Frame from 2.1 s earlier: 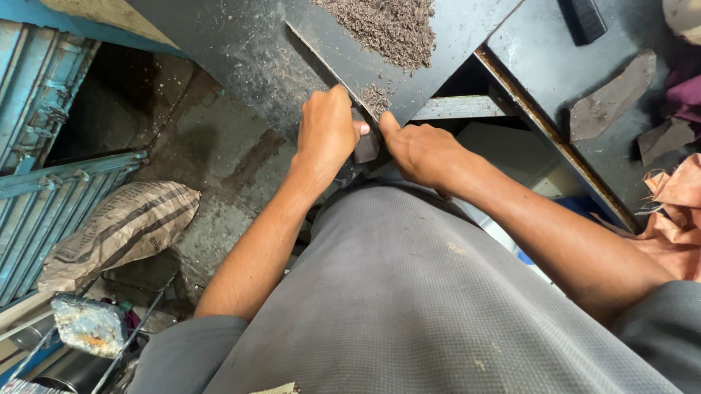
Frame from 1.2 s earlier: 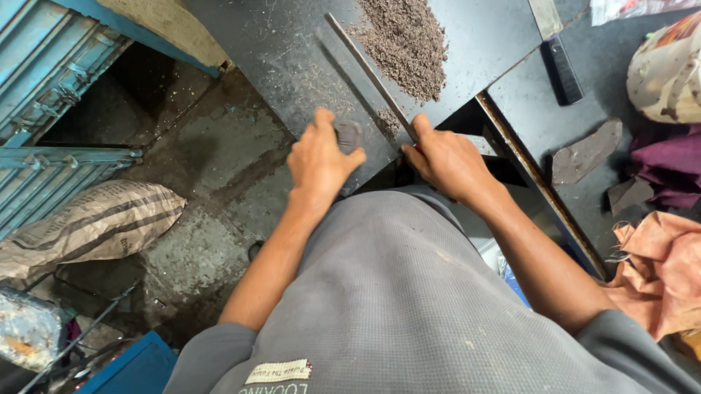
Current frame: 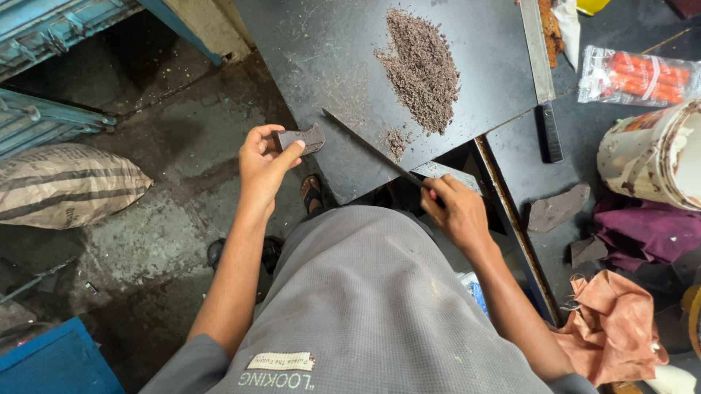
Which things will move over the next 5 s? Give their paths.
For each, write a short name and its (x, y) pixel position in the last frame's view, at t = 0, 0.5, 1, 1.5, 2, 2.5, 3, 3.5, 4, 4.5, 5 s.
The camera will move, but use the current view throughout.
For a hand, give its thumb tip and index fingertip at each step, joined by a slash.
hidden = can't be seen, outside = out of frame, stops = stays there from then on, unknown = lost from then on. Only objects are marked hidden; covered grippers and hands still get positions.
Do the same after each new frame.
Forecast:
long serrated knife with red handle: (379, 154) (406, 97) (405, 115) (411, 97) (401, 119) (381, 101) (376, 86) (373, 97) (379, 102) (384, 95) (374, 98)
small dark chocolate chunk: (301, 140) (331, 129) (358, 121) (370, 113) (378, 136) stops
left hand: (299, 142)/(284, 128) (330, 138)/(316, 116) (355, 132)/(349, 110) (372, 128)/(365, 107) (371, 144)/(371, 127) (368, 136)/(367, 127) stops
right hand: (422, 196)/(425, 186) (437, 149)/(442, 145) (433, 169)/(441, 151) (437, 170)/(445, 152) (424, 176)/(436, 163) (415, 164)/(425, 164) (411, 163)/(422, 163) (406, 165)/(418, 166) (405, 160)/(417, 161) stops

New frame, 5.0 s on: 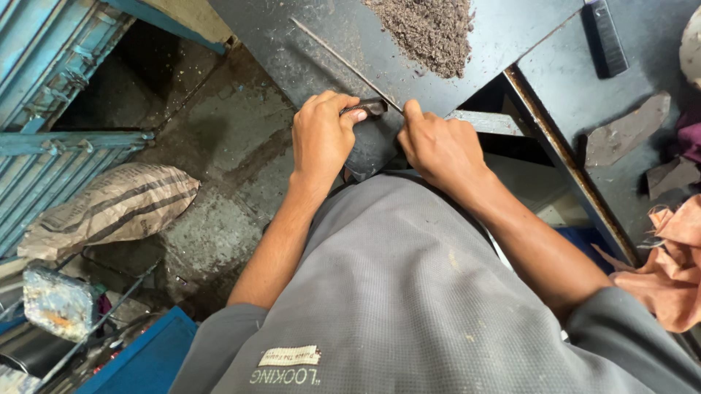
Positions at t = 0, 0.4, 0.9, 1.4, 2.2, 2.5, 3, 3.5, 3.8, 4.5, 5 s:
long serrated knife with red handle: (353, 68) (356, 55) (346, 65) (347, 69) (349, 69) (354, 74) (343, 74) (348, 70) (357, 85) (358, 71) (382, 76)
left hand: (361, 111)/(353, 102) (360, 110)/(354, 102) (361, 110)/(354, 103) (358, 108)/(354, 105) (362, 112)/(357, 106) (361, 111)/(358, 106) (360, 110)/(356, 108) (362, 110)/(360, 105) (359, 110)/(354, 105) (358, 107)/(354, 100) (351, 92)/(351, 85)
right hand: (402, 127)/(417, 120) (405, 125)/(420, 119) (396, 123)/(412, 116) (398, 123)/(412, 117) (396, 125)/(408, 114) (403, 135)/(418, 126) (390, 124)/(402, 113) (394, 129)/(406, 117) (400, 135)/(411, 122) (394, 135)/(404, 122) (414, 134)/(427, 123)

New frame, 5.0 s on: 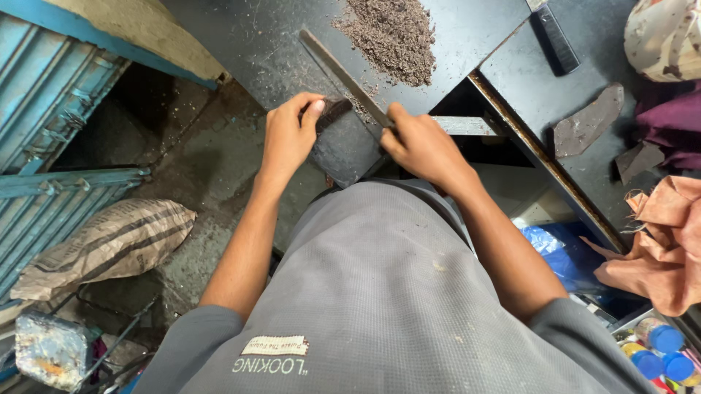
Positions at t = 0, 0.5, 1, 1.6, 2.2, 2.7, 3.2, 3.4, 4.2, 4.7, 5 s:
long serrated knife with red handle: (349, 83) (364, 70) (336, 124) (372, 96) (376, 95) (366, 95) (361, 92) stops
small dark chocolate chunk: (333, 112) (321, 112) (252, 117) (325, 125) (354, 126) (359, 121) (366, 129) (368, 131) stops
left hand: (322, 100)/(322, 94) (319, 122)/(313, 105) (249, 121)/(244, 109) (318, 129)/(311, 113) (357, 148)/(335, 117) (364, 135)/(349, 97) (374, 137)/(351, 115) (372, 140)/(351, 114) (374, 140)/(353, 116) (376, 137)/(351, 119) (376, 139)/(346, 120)
right hand: (384, 133)/(394, 124) (389, 136)/(404, 105) (396, 160)/(390, 144) (419, 139)/(417, 122) (414, 152)/(425, 136) (405, 153)/(417, 142) (402, 158)/(415, 145) (400, 158)/(412, 143) (395, 156)/(408, 142) (401, 156)/(413, 140) (400, 157)/(415, 142)

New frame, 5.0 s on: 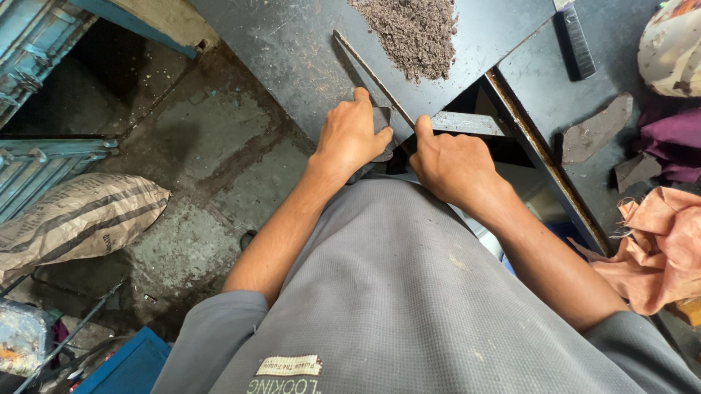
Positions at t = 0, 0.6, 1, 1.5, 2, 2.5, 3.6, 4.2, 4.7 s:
small dark chocolate chunk: (381, 126) (387, 127) (384, 133) (385, 135) (386, 139) (383, 145) (386, 130) (385, 138) (387, 142)
right hand: (417, 154)/(434, 139) (416, 157)/(429, 141) (416, 157)/(426, 143) (412, 158)/(423, 141) (405, 158)/(417, 140) (416, 161)/(422, 149) (406, 149)/(414, 136) (408, 150)/(411, 141) (412, 162)/(421, 148)

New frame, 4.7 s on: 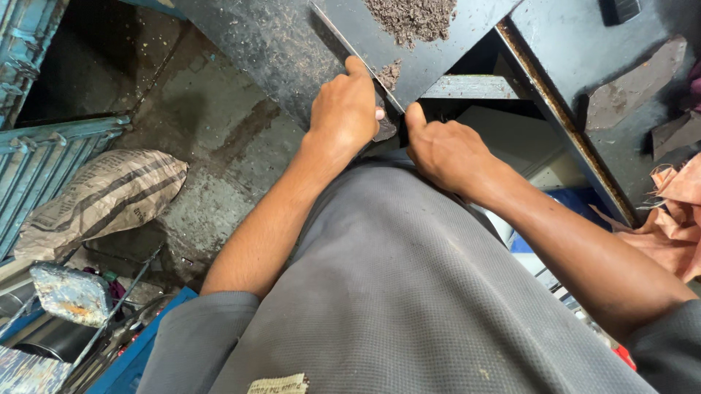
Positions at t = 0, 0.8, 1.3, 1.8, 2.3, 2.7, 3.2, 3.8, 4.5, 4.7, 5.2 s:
long serrated knife with red handle: (360, 60) (376, 54) (418, 29) (385, 89) (381, 38) (397, 55) (383, 59) (374, 61) (359, 64) (364, 64) (362, 56)
small dark chocolate chunk: (383, 120) (373, 107) (377, 102) (329, 107) (342, 106) (366, 99) (373, 91) (373, 96) (374, 106) stops
left hand: (379, 111)/(353, 82) (405, 121)/(338, 89) (399, 116)/(345, 84) (340, 121)/(291, 85) (348, 127)/(321, 96) (364, 119)/(350, 86) (382, 107)/(349, 69) (373, 116)/(358, 80) (376, 125)/(354, 85) (379, 117)/(354, 80) (382, 115)/(352, 82)
right hand: (411, 143)/(422, 126) (428, 118)/(449, 115) (446, 118)/(482, 92) (450, 126)/(453, 115) (448, 80)/(451, 73) (461, 119)/(459, 81) (439, 125)/(452, 108) (431, 126)/(442, 114) (425, 133)/(423, 112) (431, 140)/(430, 120) (422, 136)/(420, 119)

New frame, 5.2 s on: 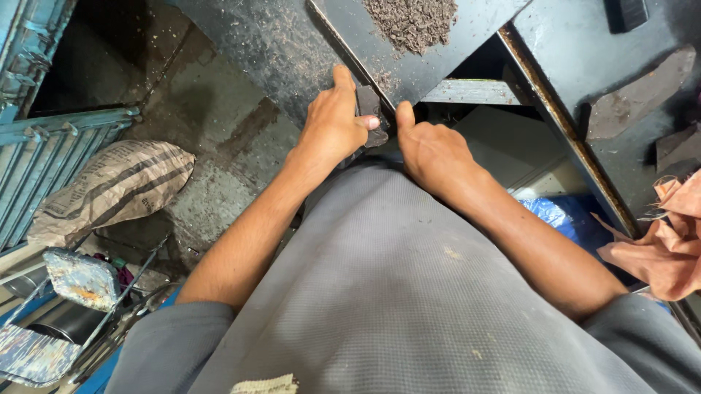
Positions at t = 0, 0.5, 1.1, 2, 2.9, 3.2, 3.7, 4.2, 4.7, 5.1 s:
long serrated knife with red handle: (356, 60) (359, 61) (360, 58) (367, 58) (376, 59) (367, 60) (364, 55) (362, 63) (362, 65) (360, 73)
small dark chocolate chunk: (370, 113) (371, 111) (370, 108) (366, 108) (385, 101) (382, 98) (382, 99) (378, 103) (376, 101) (373, 107)
left hand: (375, 118)/(346, 85) (371, 116)/(347, 85) (373, 112)/(348, 82) (390, 124)/(341, 89) (371, 119)/(372, 93) (370, 115)/(367, 90) (367, 113)/(365, 91) (365, 118)/(363, 95) (359, 98)/(367, 90) (358, 101)/(360, 94)
right hand: (414, 141)/(412, 124) (412, 143)/(415, 125) (411, 147)/(412, 124) (428, 132)/(428, 110) (437, 125)/(437, 112) (434, 127)/(433, 114) (425, 123)/(425, 111) (427, 127)/(428, 114) (428, 132)/(428, 120) (421, 127)/(422, 116)

